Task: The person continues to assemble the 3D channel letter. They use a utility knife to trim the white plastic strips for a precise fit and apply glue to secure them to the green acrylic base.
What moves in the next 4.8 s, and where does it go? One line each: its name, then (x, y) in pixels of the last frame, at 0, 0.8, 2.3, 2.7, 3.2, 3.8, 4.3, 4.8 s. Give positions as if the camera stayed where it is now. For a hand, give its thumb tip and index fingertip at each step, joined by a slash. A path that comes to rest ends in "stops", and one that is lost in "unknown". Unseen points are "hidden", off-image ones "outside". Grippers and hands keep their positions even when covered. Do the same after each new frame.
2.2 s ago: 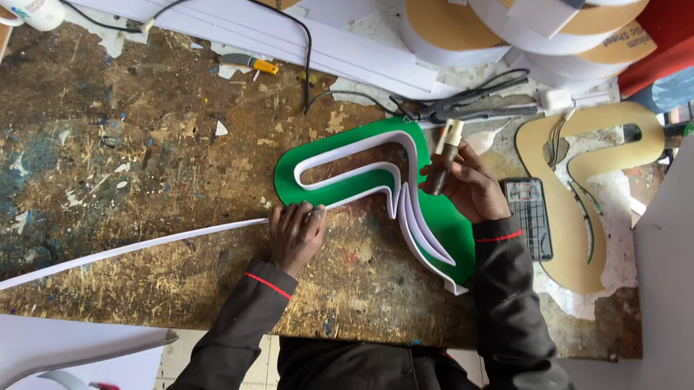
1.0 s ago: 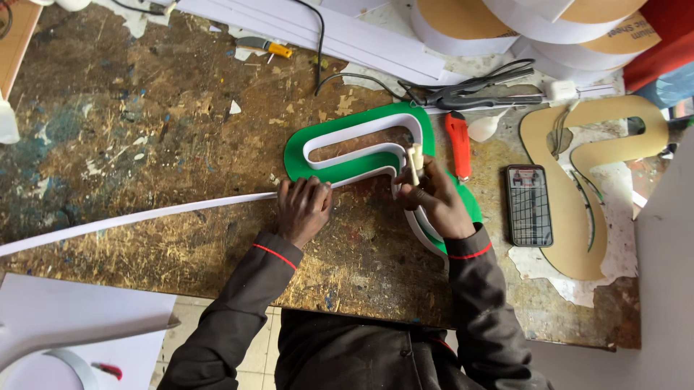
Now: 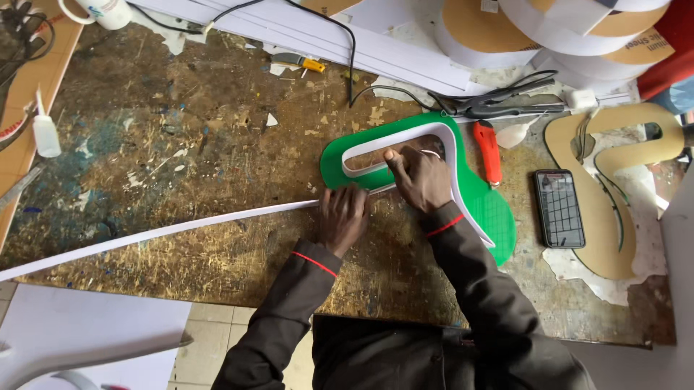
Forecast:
long white plastic strip: (255, 212) (271, 210) (281, 213) (275, 211) (271, 214) (275, 208) (257, 215) (249, 191)
left hand: (362, 195)/(361, 202) (367, 192)/(367, 197) (376, 194)/(370, 195) (370, 192)/(368, 194) (358, 195)/(362, 192) (359, 195)/(360, 196) (313, 209)/(322, 198) (309, 201)/(324, 198)
right hand: (386, 154)/(406, 173) (414, 147)/(425, 162) (432, 182)/(434, 179) (405, 175)/(408, 174) (406, 178)/(408, 173) (401, 181)/(396, 184) (381, 192)/(367, 193) (378, 195)/(363, 197)

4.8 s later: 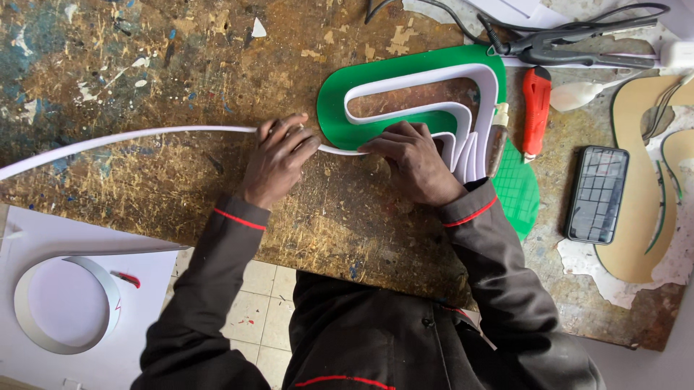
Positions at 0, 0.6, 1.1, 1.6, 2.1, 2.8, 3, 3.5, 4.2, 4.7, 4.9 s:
white glue bottle: (573, 95) (573, 95) (573, 95) (573, 95) (573, 95) (573, 95) (573, 95) (569, 111) (417, 133) (405, 135) (403, 136)
green acrylic channel letter: (432, 117) (432, 117) (442, 126) stops
long white plastic strip: (222, 128) (222, 122) (234, 129) (240, 133) (240, 133) (265, 156) (264, 155) (257, 156) stops
left hand: (300, 145)/(318, 144) (304, 153)/(323, 158) (314, 156)/(332, 158) (315, 163)/(334, 166) (331, 166)/(345, 168) (376, 170)/(364, 171) (375, 164)/(360, 174) (367, 166)/(361, 175) (357, 169)/(359, 173) stops
right hand: (383, 154)/(364, 154) (387, 160)/(368, 163) (407, 163)/(395, 154) (413, 164)/(388, 164) (415, 165)/(386, 165) (458, 152)/(449, 141) (598, 123)/(619, 117) (552, 109)/(589, 72) (397, 126)/(411, 114) (384, 128)/(397, 118) (381, 128)/(394, 119)

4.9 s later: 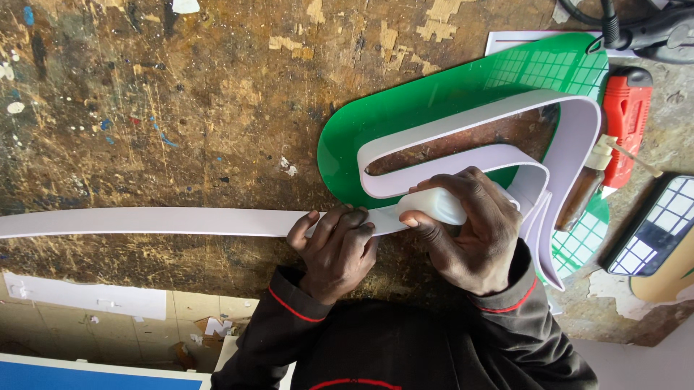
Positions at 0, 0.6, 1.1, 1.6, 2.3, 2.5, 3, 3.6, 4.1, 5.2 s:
brown spray bottle: (582, 186) (582, 186) (582, 186) (582, 184) (582, 181) (582, 181) (585, 246) (438, 249) hidden hidden
white glue bottle: (435, 206) (451, 203) (484, 197) (578, 248) (447, 225) stops
long white plastic strip: (228, 221) (229, 225) (232, 225) (227, 230) (221, 247) (226, 245) (216, 242) (207, 242) (211, 262) (207, 225)
left hand: (365, 217)/(368, 235) (365, 218)/(367, 235) (362, 219)/(368, 232) (365, 220)/(368, 233) (366, 219)/(366, 233) (369, 217)/(369, 230) (357, 217)/(369, 228) (356, 225)/(368, 229) (346, 228)/(363, 231) (338, 212)/(355, 212)
right hand: (405, 216)/(424, 188) (421, 210)/(444, 183) (458, 201)/(477, 174) (538, 245)/(589, 208) (528, 198)/(552, 162) (581, 190)/(619, 172) (584, 289)/(585, 226) (426, 263)/(436, 267) (409, 262)/(400, 249) (400, 235)/(384, 231)

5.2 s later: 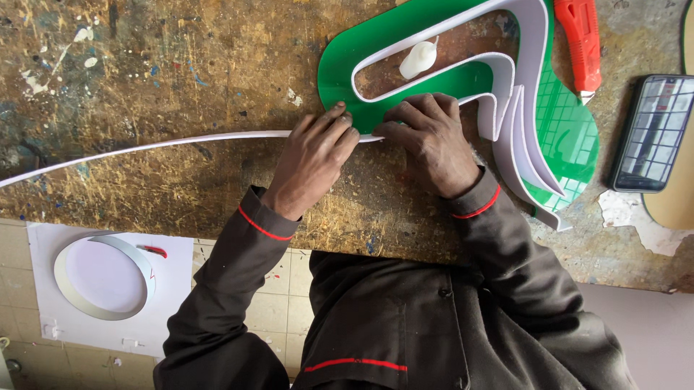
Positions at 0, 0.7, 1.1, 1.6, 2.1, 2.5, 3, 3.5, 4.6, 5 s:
green acrylic channel letter: (464, 77) (464, 77) (464, 77) (435, 60) (440, 50) (441, 46) (445, 42) (441, 46) stops
long white plastic strip: (228, 135) (216, 117) (216, 91) (185, 177) (197, 153) (177, 145) (193, 102) (196, 97) (202, 83) (203, 83)
red utility knife: (580, 41) (580, 41) (580, 41) (586, 36) (630, 30) (613, 19) stops
left hand: (341, 144)/(355, 139) (282, 129)/(311, 115) (278, 113)/(342, 102) (275, 168)/(312, 156) (286, 162)/(309, 164) (252, 157)/(271, 143) (292, 147)/(294, 141) (316, 168)/(307, 156) (314, 161)/(309, 157) (314, 160)/(309, 158)
right hand: (391, 128)/(379, 136) (408, 140)/(375, 132) (406, 141)/(375, 132) (383, 153)/(357, 155) (388, 151)/(369, 158) (390, 149)/(365, 160) (380, 144)/(370, 159) (370, 165)/(364, 167) (369, 168)/(366, 166) (367, 166)/(370, 161)

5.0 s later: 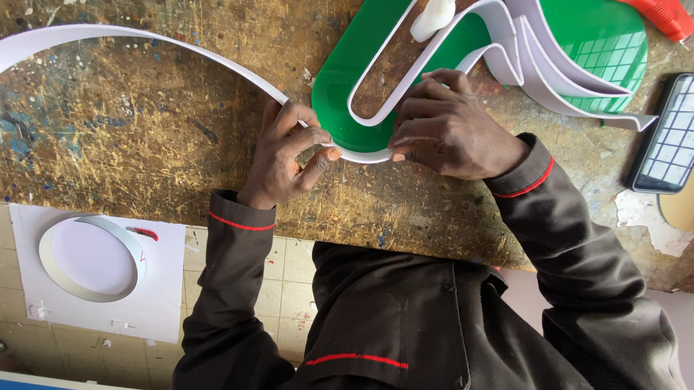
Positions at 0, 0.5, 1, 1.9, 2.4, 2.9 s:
white glue bottle: (433, 18) (435, 15) (484, 77) (408, 102) (397, 105) (397, 105)
long white plastic strip: (217, 57) (212, 55) (204, 45) (208, 55) stops
right hand: (393, 156)/(394, 151) (429, 33)/(457, 5) (458, 116)/(521, 30) (397, 116)/(404, 101) (382, 116)/(392, 105) (382, 116)/(395, 104)

